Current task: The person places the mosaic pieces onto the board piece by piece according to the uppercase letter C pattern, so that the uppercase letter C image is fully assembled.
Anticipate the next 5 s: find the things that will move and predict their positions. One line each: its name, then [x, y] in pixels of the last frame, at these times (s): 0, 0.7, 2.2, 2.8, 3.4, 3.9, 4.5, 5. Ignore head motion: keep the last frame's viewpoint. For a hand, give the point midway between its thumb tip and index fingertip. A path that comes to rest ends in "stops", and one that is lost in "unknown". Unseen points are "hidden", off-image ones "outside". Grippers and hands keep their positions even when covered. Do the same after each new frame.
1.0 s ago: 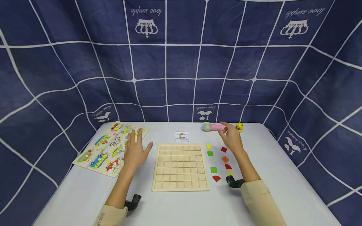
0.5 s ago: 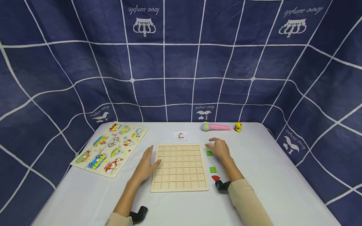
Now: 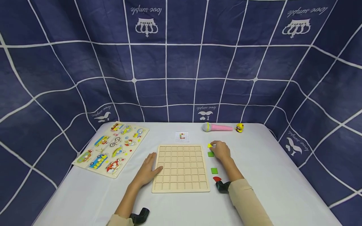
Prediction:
yellow quarter-circle tile: [210, 146] [205, 144] [186, 153] stops
red square tile: [224, 150] [224, 150] [224, 150] [224, 150] [224, 150] [207, 143] [182, 147] [180, 152]
right hand: [209, 148] [203, 145] [191, 151] [225, 151] [225, 153] [208, 145] [181, 149] [179, 154]

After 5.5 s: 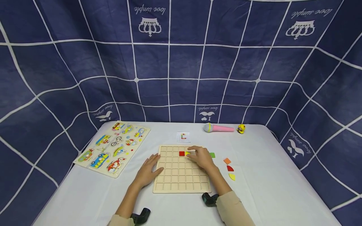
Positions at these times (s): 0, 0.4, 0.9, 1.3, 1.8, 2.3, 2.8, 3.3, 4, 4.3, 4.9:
yellow quarter-circle tile: [232, 176] [232, 176] [232, 176] [232, 177] [229, 175] [229, 176] [221, 171] [196, 159] [175, 150] [175, 152] [176, 153]
right hand: [186, 154] [209, 157] [233, 171] [234, 179] [227, 178] [229, 179] [220, 175] [195, 161] [173, 151] [173, 154] [174, 155]

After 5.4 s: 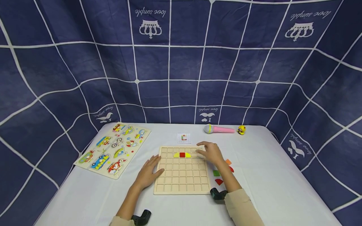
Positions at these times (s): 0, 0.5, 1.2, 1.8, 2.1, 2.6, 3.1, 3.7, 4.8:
green square tile: [213, 156] [213, 156] [208, 155] [184, 155] [177, 156] [176, 159] stops
right hand: [195, 149] [210, 156] [208, 158] [183, 157] [176, 158] [175, 161] [177, 161] [197, 156] [217, 176]

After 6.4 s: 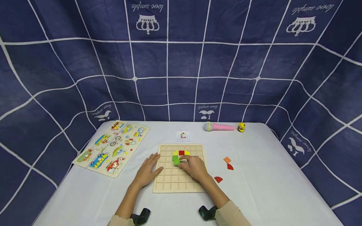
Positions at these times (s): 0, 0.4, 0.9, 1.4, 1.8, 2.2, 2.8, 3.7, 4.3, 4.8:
red quarter-circle tile: [218, 179] [218, 179] [218, 179] [218, 179] [219, 178] [214, 172] [217, 170] [216, 169] [193, 168] [176, 169]
right hand: [177, 164] [174, 167] [188, 166] [212, 181] [217, 183] [213, 176] [218, 172] [215, 173] [192, 172] [174, 174]

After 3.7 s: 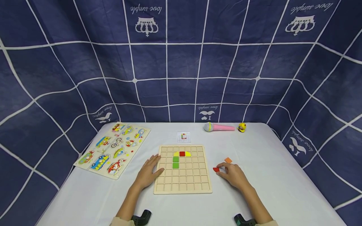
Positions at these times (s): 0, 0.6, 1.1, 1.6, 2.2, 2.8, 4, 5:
red quarter-circle tile: [217, 169] [193, 169] [176, 170] stops
orange square tile: [228, 160] [228, 160] [228, 160] [228, 160] [228, 160] [228, 161] [188, 169] [182, 172]
right hand: [216, 173] [192, 173] [174, 175] [174, 174] [190, 169] [227, 163] [187, 171] [200, 171]

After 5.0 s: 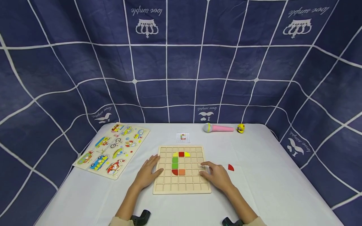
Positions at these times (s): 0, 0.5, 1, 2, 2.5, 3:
red quarter-circle tile: [231, 168] [231, 168] [231, 168] [226, 166] [213, 164] [191, 169]
right hand: [199, 171] [230, 170] [236, 169] [226, 169] [211, 168] [189, 173]

